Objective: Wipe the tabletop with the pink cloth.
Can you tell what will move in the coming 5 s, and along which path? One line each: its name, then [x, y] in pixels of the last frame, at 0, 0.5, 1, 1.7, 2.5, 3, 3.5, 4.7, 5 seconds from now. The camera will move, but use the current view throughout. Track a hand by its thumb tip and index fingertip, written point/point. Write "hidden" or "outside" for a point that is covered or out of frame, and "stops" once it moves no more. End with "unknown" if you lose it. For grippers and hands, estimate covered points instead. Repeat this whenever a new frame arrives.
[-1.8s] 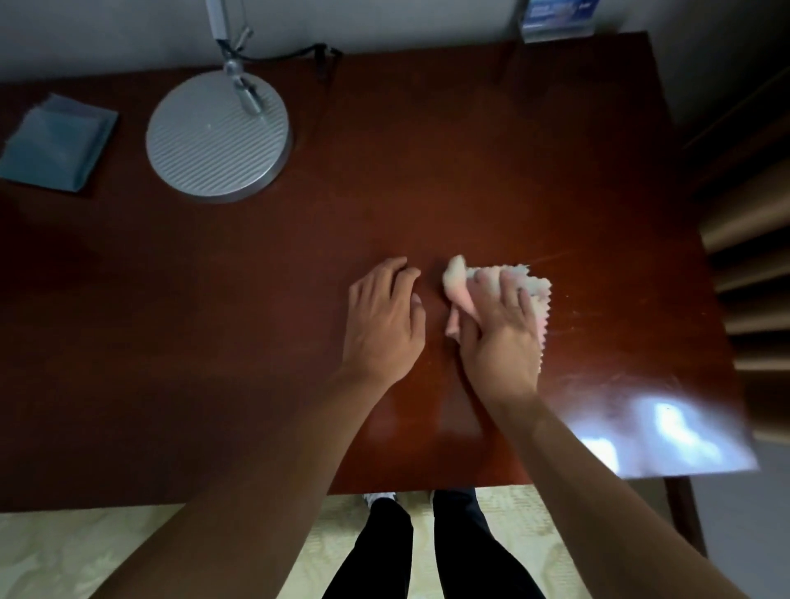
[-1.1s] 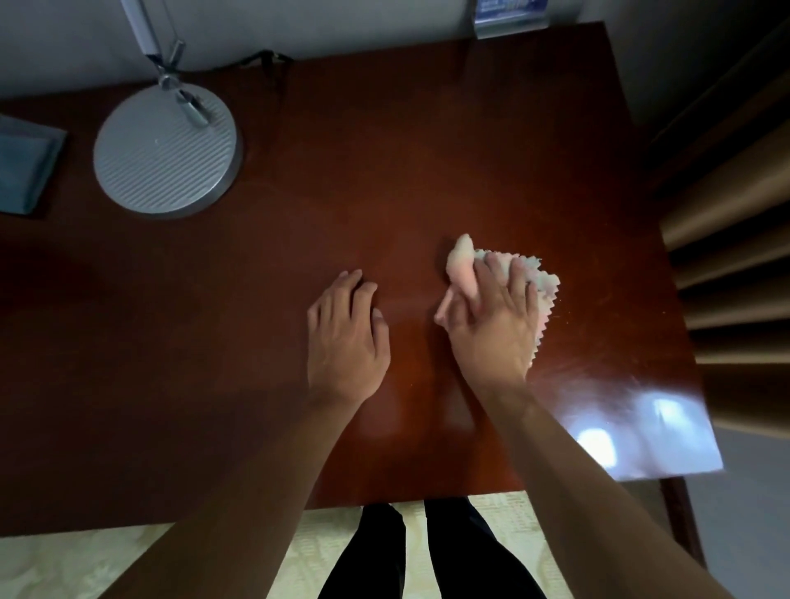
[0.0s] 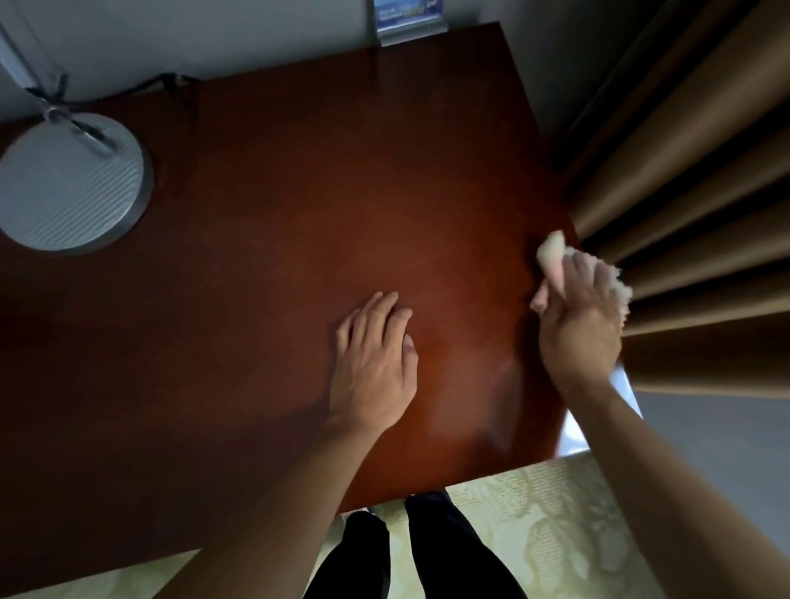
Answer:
pink cloth: [580, 279] [574, 285] [564, 227] [434, 205] [513, 88] [371, 126] [315, 217] [140, 453] [247, 413]
left hand: [403, 336]/[402, 311] [430, 318]/[431, 293] [432, 274]/[427, 245] [381, 231]/[374, 202] [387, 196]/[378, 170] [352, 202]/[339, 169] [240, 303]/[233, 273] [73, 470]/[85, 438] [196, 421]/[223, 393]
right hand: [558, 293]/[568, 261] [554, 306]/[572, 267] [549, 231]/[566, 199] [411, 224]/[412, 180] [500, 101]/[514, 67] [350, 141]/[333, 110] [297, 239]/[278, 214] [109, 512]/[99, 483] [212, 475]/[219, 441]

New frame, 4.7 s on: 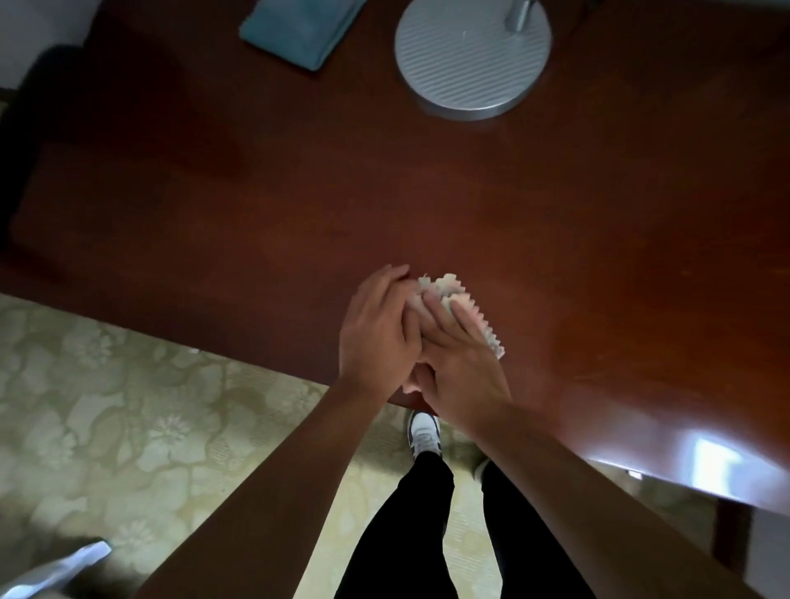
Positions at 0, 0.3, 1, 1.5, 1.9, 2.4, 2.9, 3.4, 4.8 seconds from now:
pink cloth: [451, 321] [565, 335] outside outside [646, 227] [404, 227] [180, 215] [158, 273] [19, 228]
left hand: [400, 308]/[413, 286] [539, 321]/[546, 306] outside [657, 295]/[660, 266] [491, 313]/[480, 280] [294, 320]/[295, 290] [117, 315]/[121, 288] [139, 332]/[138, 310] [27, 332]/[25, 281]
right hand: [416, 358]/[398, 328] [512, 373]/[507, 345] outside outside [612, 237]/[611, 205] [379, 242]/[375, 212] [154, 234]/[154, 213] [136, 305]/[127, 275] outside

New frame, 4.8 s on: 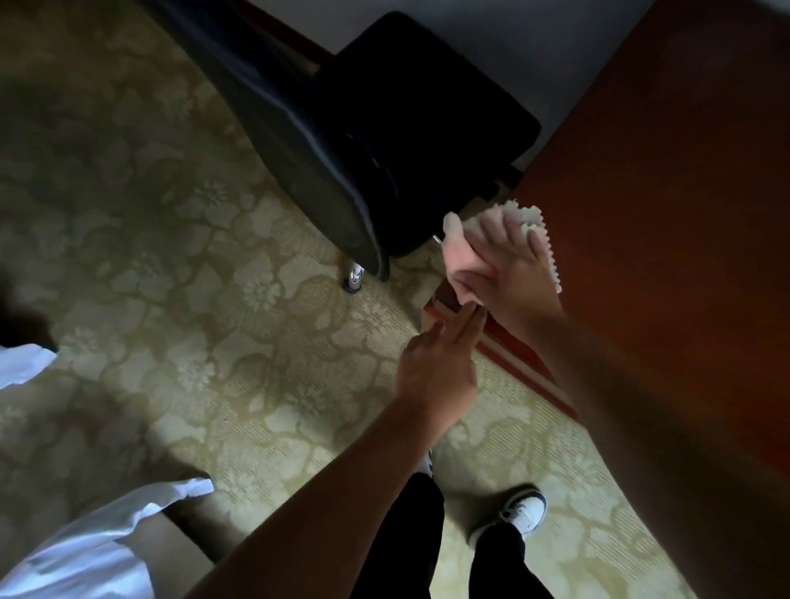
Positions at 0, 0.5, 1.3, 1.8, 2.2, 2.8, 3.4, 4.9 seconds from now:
pink cloth: [499, 251] [626, 339] outside outside [767, 465] [739, 459] [736, 459] [474, 420]
wooden desk drawer: [537, 377] [537, 377] [538, 381] [543, 390] [553, 414] [557, 427] [560, 455] [587, 515]
left hand: [464, 360]/[477, 305] [556, 379]/[560, 343] [638, 463]/[596, 429] [624, 444]/[609, 456] [597, 498]/[581, 518] [583, 498]/[574, 480] [588, 577]/[555, 523] [448, 412]/[455, 360]
right hand: [460, 271]/[463, 229] [575, 350]/[604, 307] [772, 499]/outside [769, 492]/outside [714, 463]/[754, 428] [631, 487]/[737, 419] [680, 497]/[734, 425] [457, 523]/[469, 474]

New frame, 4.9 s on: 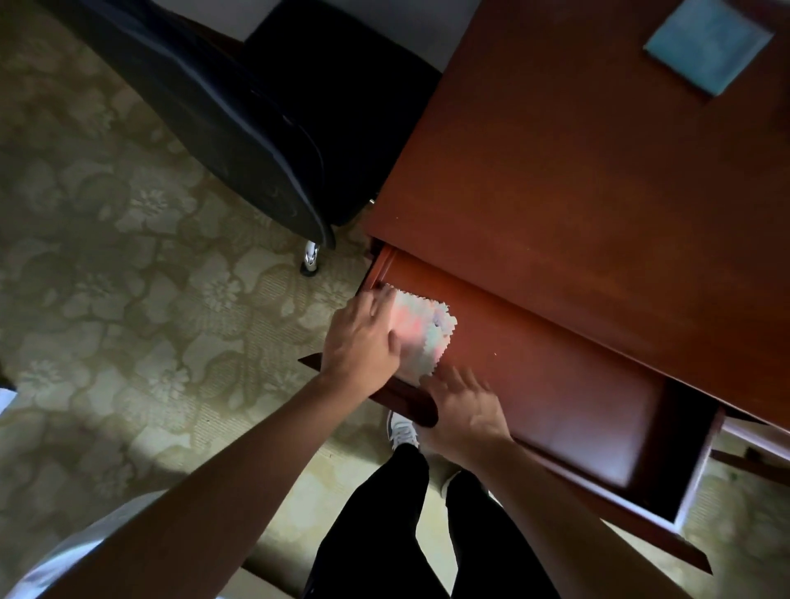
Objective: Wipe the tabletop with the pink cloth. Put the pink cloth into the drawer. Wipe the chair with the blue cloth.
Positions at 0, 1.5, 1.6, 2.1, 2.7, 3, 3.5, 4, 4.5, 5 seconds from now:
wooden desk drawer: [531, 401] hidden hidden hidden hidden hidden [264, 195] stops
blue cloth: [709, 43] [709, 43] [709, 41] [718, 11] outside outside outside outside outside outside
left hand: [391, 329]/[389, 283] [682, 56]/[671, 37] [690, 42]/[674, 18] outside outside outside outside outside outside outside
right hand: [415, 421]/[422, 382] [687, 77]/[708, 31] [685, 85]/[699, 40] [772, 8]/[748, 2] outside unknown

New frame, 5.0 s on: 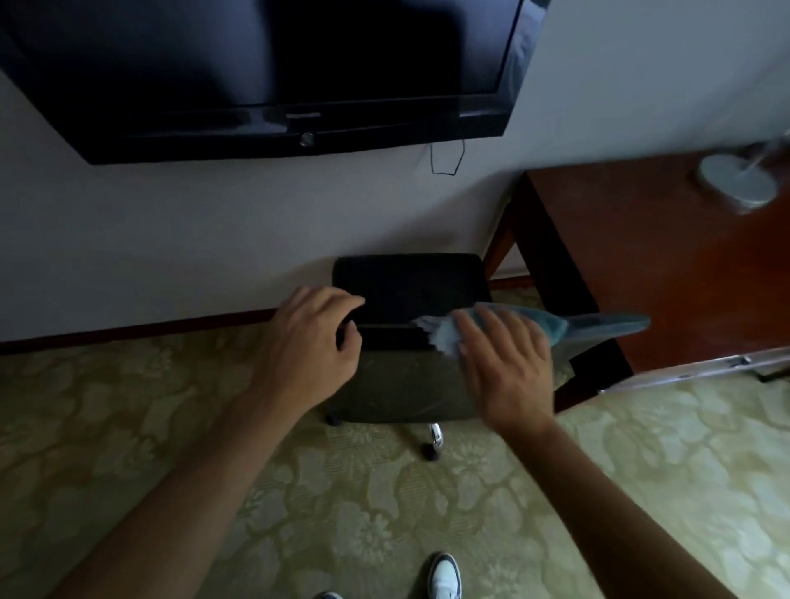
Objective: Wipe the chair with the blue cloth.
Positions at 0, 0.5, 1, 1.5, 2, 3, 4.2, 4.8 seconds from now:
blue cloth: [491, 329] [639, 319] [589, 329] [442, 347] [391, 350] [381, 345] [383, 327] [437, 352]
left hand: [345, 326]/[358, 300] [403, 311]/[402, 318] [343, 354]/[316, 321] [337, 356]/[317, 327] [332, 351]/[315, 329] [316, 349]/[316, 329] [333, 387]/[310, 372] [369, 386]/[357, 362]
right hand: [465, 342]/[466, 311] [625, 326]/[646, 309] [574, 335]/[604, 322] [408, 367]/[414, 351] [360, 378]/[339, 366] [347, 378]/[329, 364] [362, 353]/[343, 346] [423, 371]/[408, 362]

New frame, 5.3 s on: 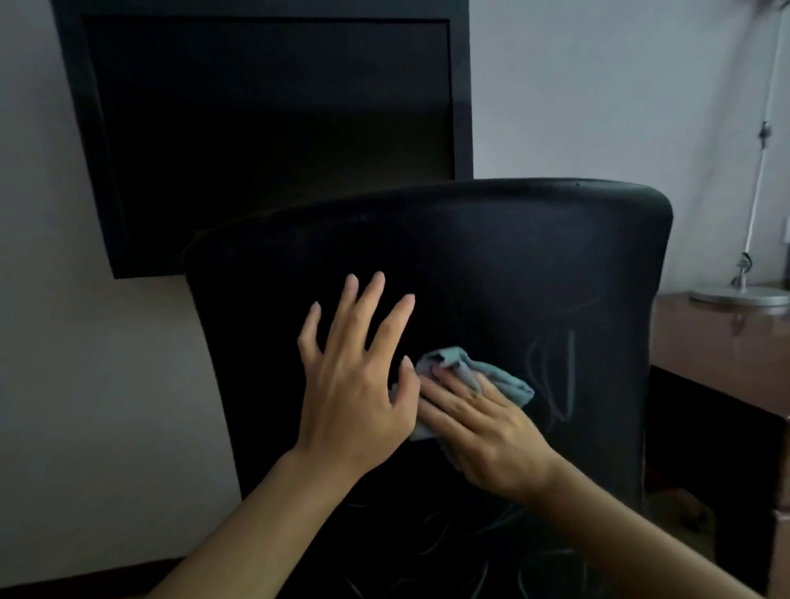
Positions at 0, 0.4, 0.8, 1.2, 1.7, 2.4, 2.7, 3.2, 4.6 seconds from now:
blue cloth: [459, 388] [538, 352] [575, 316] [572, 317] [538, 267] [434, 337] [393, 465] [349, 500] [304, 557]
left hand: [405, 359]/[403, 297] [482, 341]/[490, 291] [498, 355]/[514, 299] [498, 363]/[515, 312] [415, 346]/[430, 324] [346, 380]/[367, 355] [327, 406]/[353, 355] [272, 471]/[281, 412] [259, 522]/[260, 518]
right hand: [438, 423]/[414, 388] [521, 377]/[503, 337] [560, 338]/[559, 296] [553, 332]/[555, 293] [525, 273]/[515, 245] [409, 344]/[393, 325] [376, 494]/[347, 464] [334, 542]/[312, 528] [294, 594]/[281, 588]

